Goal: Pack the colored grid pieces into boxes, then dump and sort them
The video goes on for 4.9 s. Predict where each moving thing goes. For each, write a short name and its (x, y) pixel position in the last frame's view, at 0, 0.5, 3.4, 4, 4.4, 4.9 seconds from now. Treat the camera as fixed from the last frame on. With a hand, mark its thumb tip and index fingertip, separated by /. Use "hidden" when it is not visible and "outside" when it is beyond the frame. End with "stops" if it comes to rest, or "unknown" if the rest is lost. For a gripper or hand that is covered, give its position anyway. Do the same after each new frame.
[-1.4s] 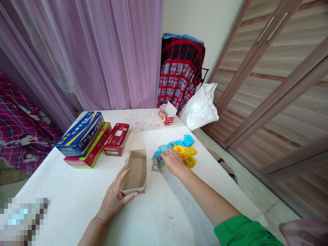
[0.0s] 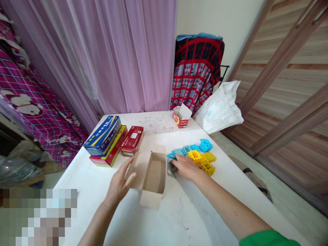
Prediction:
dark red box with white label: (132, 141) (134, 138) (129, 154) (132, 149) stops
left hand: (135, 171)/(134, 157) (137, 145)/(131, 142) unknown
right hand: (178, 167)/(172, 164) (178, 168)/(172, 166) (141, 158)/(135, 159) (144, 156)/(139, 158) (145, 154)/(144, 155) (152, 158)/(150, 154)

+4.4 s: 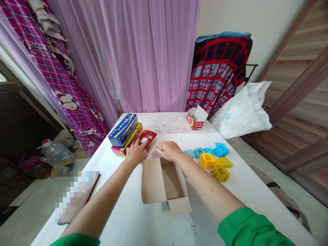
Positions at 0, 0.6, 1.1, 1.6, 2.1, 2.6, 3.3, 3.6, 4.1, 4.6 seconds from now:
open red cardboard box with brown interior: (171, 181) (171, 181) (171, 181) (171, 181) (171, 181) (171, 181) (171, 181) (171, 181) (170, 182) (167, 166)
dark red box with white label: (147, 142) (147, 144) (146, 144) (148, 144) (150, 144) (150, 144) (149, 144) (152, 137) stops
left hand: (145, 149)/(147, 141) (151, 138)/(146, 133) (147, 136)/(147, 136) (150, 138)/(147, 134) (151, 138)/(150, 134) unknown
right hand: (158, 151)/(157, 151) (163, 155)/(162, 151) (163, 155)/(162, 152) (157, 144)/(152, 142) (162, 144)/(156, 143) (163, 144)/(156, 141) (201, 146)/(194, 144) (194, 165)/(187, 163) (181, 185)/(177, 181) (173, 173)/(173, 164)

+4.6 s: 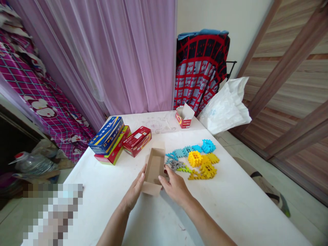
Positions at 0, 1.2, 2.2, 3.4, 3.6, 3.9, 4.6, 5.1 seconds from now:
long blue box: (107, 135) (102, 138) (115, 184) (114, 193) stops
left hand: (144, 172)/(147, 165) (101, 139)/(93, 133) (108, 203)/(105, 192) (85, 209)/(95, 195) (95, 207)/(98, 194) (106, 215)/(101, 193) (105, 226)/(108, 211) (96, 239)/(108, 223)
right hand: (161, 176)/(161, 166) (173, 177)/(169, 168) (127, 200)/(116, 196) (183, 166)/(177, 163) (183, 169)/(174, 160) (178, 171)/(172, 164) (178, 170)/(171, 165) (177, 167)/(171, 163)

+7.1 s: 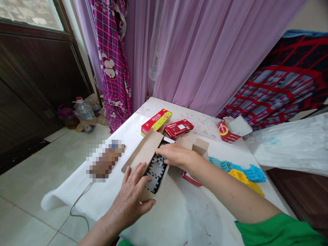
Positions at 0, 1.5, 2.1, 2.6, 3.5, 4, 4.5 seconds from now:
open red cardboard box with brown interior: (195, 161) (195, 161) (197, 157) stops
left hand: (147, 196)/(151, 183) (148, 197)/(154, 178) (146, 195)/(153, 183) (150, 195)/(156, 184) (153, 199)/(148, 165) (153, 198)/(148, 176) (151, 199)/(148, 187)
right hand: (166, 160)/(159, 158) (166, 160)/(164, 163) (191, 175)/(184, 166) (175, 170)/(172, 164) (160, 170)/(154, 167) (161, 174)/(154, 172) (155, 176)/(151, 173)

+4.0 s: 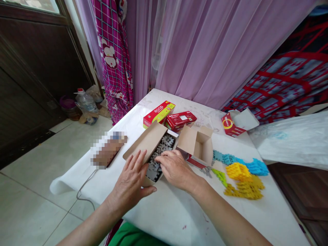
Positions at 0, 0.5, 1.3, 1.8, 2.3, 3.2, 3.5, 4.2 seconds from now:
open red cardboard box with brown interior: (200, 148) (200, 148) (208, 142) (206, 140) stops
gray grid piece: (207, 169) (207, 169) (207, 169) (209, 164) (198, 159) (175, 149) (162, 148) hidden
left hand: (154, 187)/(149, 166) (152, 188)/(150, 176) (150, 185)/(151, 172) (150, 184)/(151, 171) (151, 186)/(152, 173) (159, 196)/(158, 176) (159, 197)/(158, 175) (154, 193)/(157, 172)
right hand: (162, 164)/(155, 163) (156, 167)/(152, 164) (218, 166)/(211, 165) (218, 163)/(211, 162) unknown

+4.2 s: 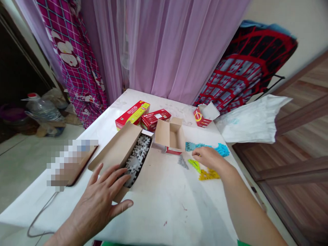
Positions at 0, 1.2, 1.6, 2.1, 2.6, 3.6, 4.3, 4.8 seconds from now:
long blue box: (134, 157) (131, 161) (131, 164) (133, 161) (133, 160) (135, 156) (138, 154) (137, 152)
gray grid piece: (183, 163) (141, 139) (141, 141) hidden hidden hidden hidden hidden
left hand: (130, 202)/(131, 178) (139, 133)/(146, 132) (134, 132)/(142, 132) (87, 172)/(88, 150) (115, 173)/(97, 154) (131, 185)/(129, 169) (129, 183)/(136, 166) (128, 181)/(136, 164)
right hand: (195, 156)/(192, 159) (143, 142)/(145, 140) (142, 141)/(145, 141) (157, 138)/(151, 130) (151, 140)/(147, 138) (148, 131)/(148, 136) (146, 132)/(145, 133) (143, 127)/(146, 134)

